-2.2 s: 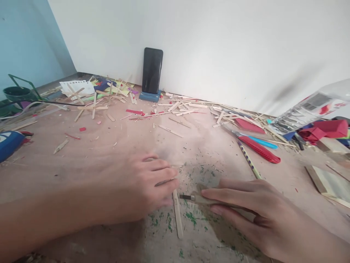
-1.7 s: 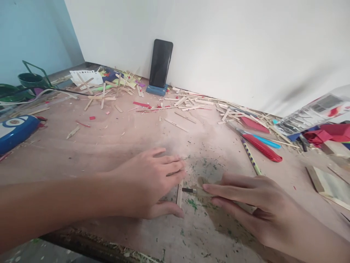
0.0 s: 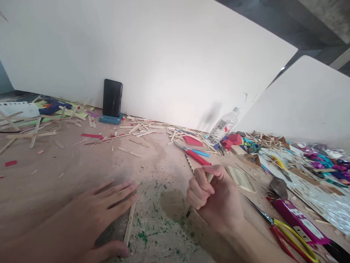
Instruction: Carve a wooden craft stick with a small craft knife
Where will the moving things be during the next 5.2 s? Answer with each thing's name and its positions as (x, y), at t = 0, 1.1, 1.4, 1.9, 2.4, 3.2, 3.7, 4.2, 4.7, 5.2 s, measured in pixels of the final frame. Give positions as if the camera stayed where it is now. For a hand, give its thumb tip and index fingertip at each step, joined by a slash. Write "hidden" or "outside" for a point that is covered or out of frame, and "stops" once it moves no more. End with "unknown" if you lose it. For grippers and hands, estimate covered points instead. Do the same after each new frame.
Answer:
craft knife with olive handle: (200, 194) (178, 181) (185, 184) (183, 179) (184, 178) (185, 177) (180, 175) (181, 177) (165, 193) (166, 204)
left hand: (121, 248)/(140, 196) (128, 252)/(140, 194) (127, 251)/(139, 195) (130, 251)/(140, 195) (129, 250)/(139, 194) (127, 247)/(137, 192) (128, 246)/(136, 192) (128, 244)/(136, 190) (128, 235)/(135, 192) (136, 243)/(141, 200)
right hand: (205, 167)/(212, 191) (176, 171)/(178, 179) (163, 195)/(165, 197) (164, 183)/(159, 185) (165, 183)/(163, 183) (163, 181)/(170, 182) (161, 179)/(166, 188) (158, 184)/(165, 187) (149, 203)/(147, 200) (147, 212)/(143, 213)

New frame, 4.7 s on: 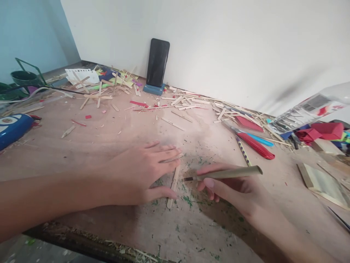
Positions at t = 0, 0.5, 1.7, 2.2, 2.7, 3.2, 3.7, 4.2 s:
wooden craft stick: (174, 183) (180, 189) (180, 190) (182, 189) (188, 203) stops
craft knife with olive handle: (223, 175) (226, 186) (224, 191) (228, 194) (240, 191) (233, 200) (230, 202) (233, 207)
left hand: (178, 199)/(181, 164) (185, 208)/(186, 173) (183, 203)/(188, 170) (186, 214)/(174, 194) (173, 191)/(172, 197) (169, 189)/(174, 198) (168, 190)/(172, 198) (167, 188)/(171, 198)
right hand: (203, 178)/(197, 175) (200, 186)/(194, 185) (196, 189)/(191, 189) (199, 191)/(194, 192) (211, 190)/(207, 192) (203, 200)/(202, 202) (198, 201)/(198, 207) (199, 202)/(198, 210)

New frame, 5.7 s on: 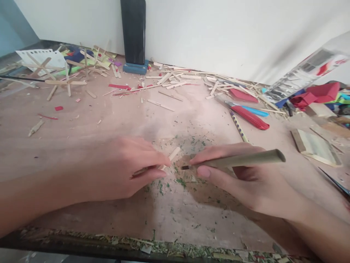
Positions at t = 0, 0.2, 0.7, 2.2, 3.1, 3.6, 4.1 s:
wooden craft stick: (167, 161) (169, 166) (168, 173) (171, 177) (172, 180) stops
craft knife with olive handle: (233, 161) (223, 166) (223, 164) (218, 168) (215, 169) (215, 161) (214, 163)
left hand: (163, 170)/(169, 172) (163, 191)/(168, 197) (173, 191)/(176, 156) (174, 198)/(179, 160) (178, 206)/(179, 160) (180, 210)/(180, 161) (181, 209)/(180, 160)
right hand: (197, 168)/(190, 168) (194, 166)/(185, 164) (190, 167)/(182, 166) (186, 170)/(177, 173) (185, 176)/(181, 183) (191, 171)/(187, 174) (188, 171)/(183, 170)

